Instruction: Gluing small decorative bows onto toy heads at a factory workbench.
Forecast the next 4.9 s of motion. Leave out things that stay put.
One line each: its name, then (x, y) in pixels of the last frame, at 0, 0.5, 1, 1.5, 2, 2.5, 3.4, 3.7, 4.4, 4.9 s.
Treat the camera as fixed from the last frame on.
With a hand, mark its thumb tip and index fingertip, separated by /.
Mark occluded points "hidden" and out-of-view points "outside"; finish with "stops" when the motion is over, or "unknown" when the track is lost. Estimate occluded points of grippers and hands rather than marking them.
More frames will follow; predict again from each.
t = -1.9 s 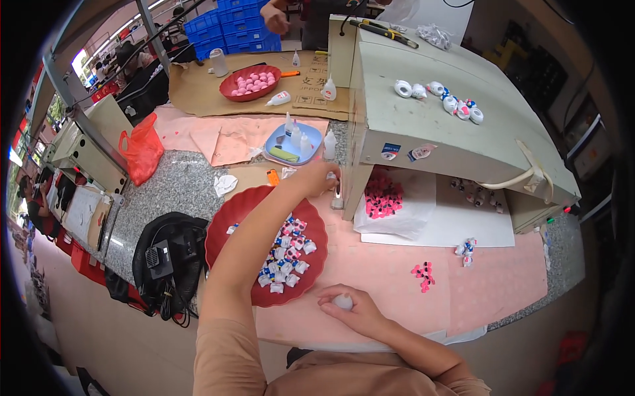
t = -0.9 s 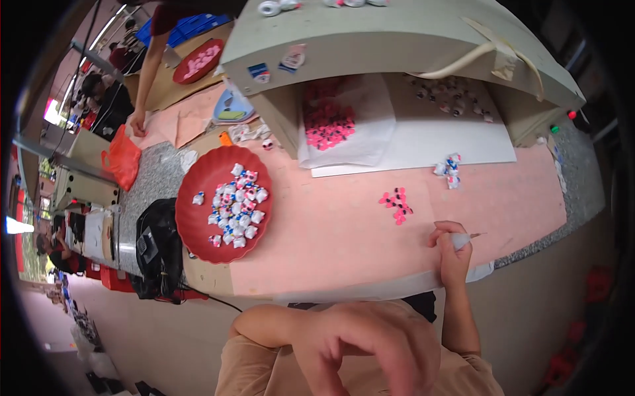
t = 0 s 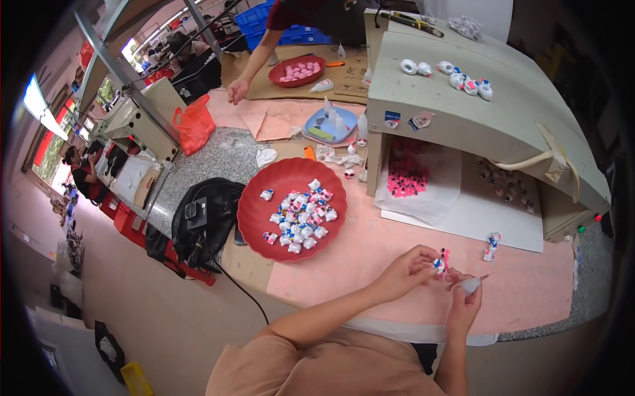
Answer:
translucent glue bottle: (469, 285) (447, 283) (442, 291) (436, 290) (435, 291) (439, 292) (438, 290) (466, 287) (439, 287) (449, 283)
small white toy figure: (439, 264) (406, 258) (403, 264) (402, 266) (403, 267) (402, 266) (403, 265) (400, 259) (407, 263) (407, 265)
left hand: (434, 271)/(438, 259) (405, 268)/(410, 249) (403, 275)/(407, 254) (403, 276)/(407, 256) (403, 278)/(407, 259) (401, 277)/(405, 259) (401, 276)/(405, 259) (400, 272)/(403, 253) (407, 274)/(412, 255) (406, 277)/(411, 256)
right hand: (457, 285)/(461, 276) (452, 282)/(454, 272) (436, 290)/(444, 284) (427, 289)/(439, 284) (426, 290)/(437, 285) (430, 289)/(440, 284) (430, 289)/(438, 285) (452, 281)/(459, 280) (423, 281)/(426, 279) (429, 279)/(431, 278)

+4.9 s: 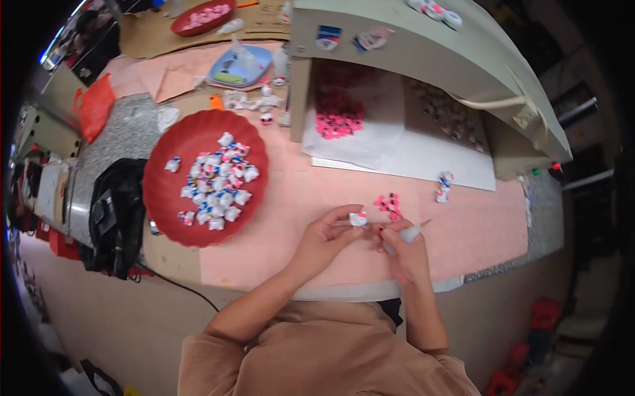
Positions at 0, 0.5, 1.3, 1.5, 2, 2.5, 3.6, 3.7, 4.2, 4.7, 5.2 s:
translucent glue bottle: (409, 234) (404, 245) (397, 244) (397, 242) (394, 243) (391, 242) (444, 241) (436, 238) (405, 246) (402, 247) (398, 248)
small white toy figure: (357, 219) (365, 230) (367, 236) (367, 238) (368, 239) (363, 241) hidden hidden hidden hidden hidden
small white toy figure: (442, 196) (442, 196) (442, 196) (442, 196) (442, 196) (442, 196) (420, 203) (374, 208) (356, 220) stops
pink and black bow: (380, 229) (372, 237) (373, 236) (373, 238) (373, 241) (368, 242) hidden hidden hidden hidden hidden
left hand: (358, 233)/(360, 208) (361, 242)/(365, 216) (360, 246)/(370, 228) (360, 247)/(372, 230) (360, 248)/(369, 230) (356, 248)/(366, 233) (417, 209)/(423, 196) (373, 217)/(377, 198) (358, 234)/(361, 210) (361, 235)/(364, 210) (361, 237)/(366, 210)
right hand: (385, 232)/(386, 230) (381, 242)/(380, 237) (375, 246)/(385, 235) (376, 247)/(387, 231) (371, 249)/(376, 232) (367, 250)/(372, 240) (444, 240)/(444, 236) (438, 237)/(436, 233) (397, 246)/(408, 238) (390, 247)/(405, 240) (387, 249)/(401, 241)

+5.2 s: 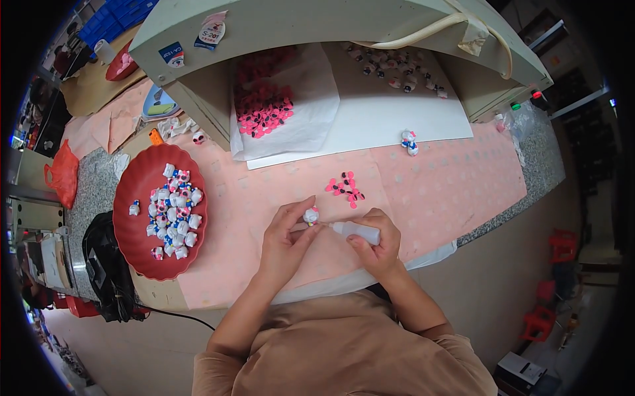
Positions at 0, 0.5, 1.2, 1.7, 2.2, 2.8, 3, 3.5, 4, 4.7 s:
translucent glue bottle: (358, 232) (363, 229) (366, 222) (382, 200) (371, 213) (366, 221) (367, 224) (360, 224) (353, 228) (393, 220)
small white toy figure: (311, 215) (311, 215) (310, 213) (309, 207) (316, 214) (311, 222) (321, 223) (321, 228) (321, 226) (240, 220)
pink and black bow: hidden hidden hidden (360, 197) (340, 205) (330, 221) (331, 224) (325, 229) (329, 226) hidden
left hand: (319, 227)/(315, 198) (316, 226)/(312, 204) (315, 227)/(310, 203) (314, 222)/(310, 193) (327, 224)/(323, 193) (315, 236)/(315, 209) (321, 237)/(321, 208) (320, 239)/(322, 211) (318, 236)/(322, 216) (240, 232)/(236, 212)
right hand: (345, 236)/(358, 223) (351, 233)/(363, 221) (357, 225)/(365, 216) (371, 197)/(372, 191) (343, 213)/(342, 202) (338, 227)/(336, 222) (341, 230)/(340, 227) (333, 232)/(342, 228) (328, 235)/(332, 221) (376, 210)/(368, 209)

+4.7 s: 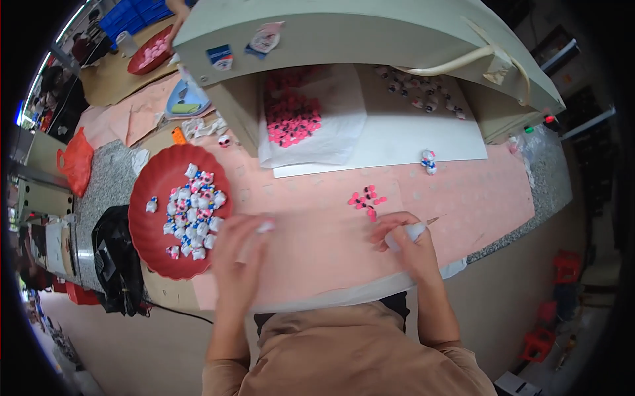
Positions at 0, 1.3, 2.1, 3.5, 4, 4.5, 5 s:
translucent glue bottle: (408, 235) (371, 229) (363, 242) (377, 225) (200, 141) (210, 163) (334, 263)
small white toy figure: (428, 155) (309, 218) (314, 226) (306, 229) (282, 259) (280, 256) (297, 257)
crumpled white tissue: (213, 128) (213, 128) (213, 128) (213, 128) (194, 141) (194, 170) (300, 263)
left hand: (261, 239)/(259, 220) (311, 233)/(306, 209) (320, 240)/(312, 221) (309, 246)/(302, 216) (278, 277)/(268, 249) (275, 274)/(260, 245) (299, 271)/(290, 241)
right hand: (392, 225)/(384, 223) (365, 233)/(367, 222) (350, 247)/(365, 235) (352, 224)/(360, 214) (204, 143)/(202, 134) (197, 169)/(201, 155) (309, 268)/(305, 255)

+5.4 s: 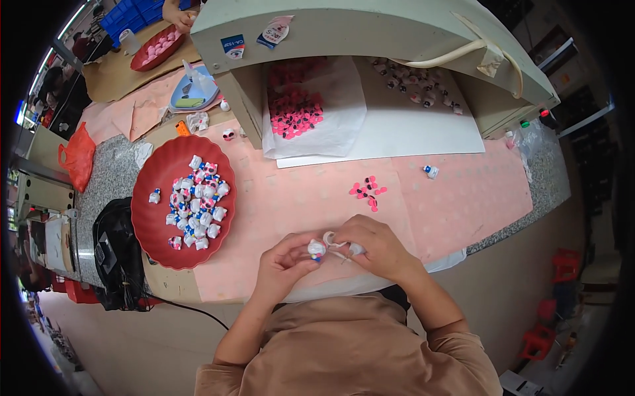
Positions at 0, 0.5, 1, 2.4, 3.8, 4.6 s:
translucent glue bottle: (356, 248) (434, 225) (368, 222) (368, 231) (370, 229) (379, 227)
small white toy figure: (316, 249) (319, 219) stops
crumpled white tissue: (333, 245) (413, 196) stops
left hand: (317, 264)/(316, 235) (323, 234)/(317, 206) (322, 230)/(316, 205) (324, 231)/(316, 211) (325, 231)/(321, 206) (325, 231)/(321, 206)
right hand: (338, 251)/(336, 240) (419, 219)/(414, 215) (357, 230)/(368, 213) (355, 237)/(369, 221) (361, 233)/(371, 222) (369, 228)/(379, 218)

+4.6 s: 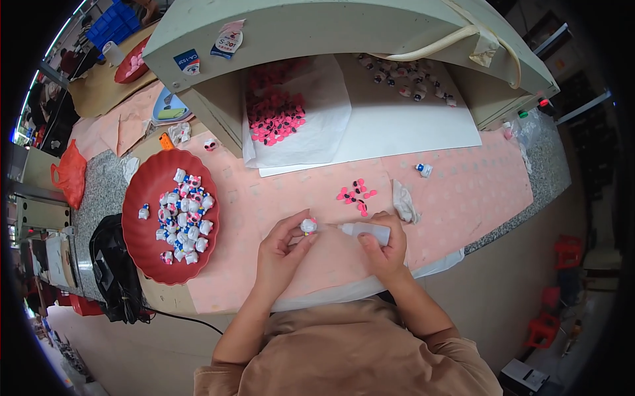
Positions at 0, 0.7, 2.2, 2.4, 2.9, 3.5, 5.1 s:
translucent glue bottle: (368, 233) (377, 205) (350, 227) (350, 227) (341, 231) (354, 228) (392, 207)
small white toy figure: (309, 226) (306, 222) (314, 232) (317, 235) (313, 235) (278, 235) hidden
small white toy figure: (424, 170) (424, 170) (424, 170) (424, 170) (424, 170) (424, 170) (312, 203)
pink and black bow: (362, 209) (360, 208) (316, 236) (317, 238) (318, 235) (284, 234) hidden
left hand: (313, 239)/(307, 212) (309, 238)/(303, 210) (314, 244)/(312, 217) (315, 246)/(314, 222) (307, 243)/(310, 225) (270, 245)/(269, 225) (314, 209)/(317, 184)
right hand: (357, 234)/(368, 223) (365, 208)/(369, 197) (327, 238)/(331, 236) (326, 241)/(332, 237) (318, 247)/(320, 228) (332, 236)/(325, 226) (387, 211)/(386, 201)

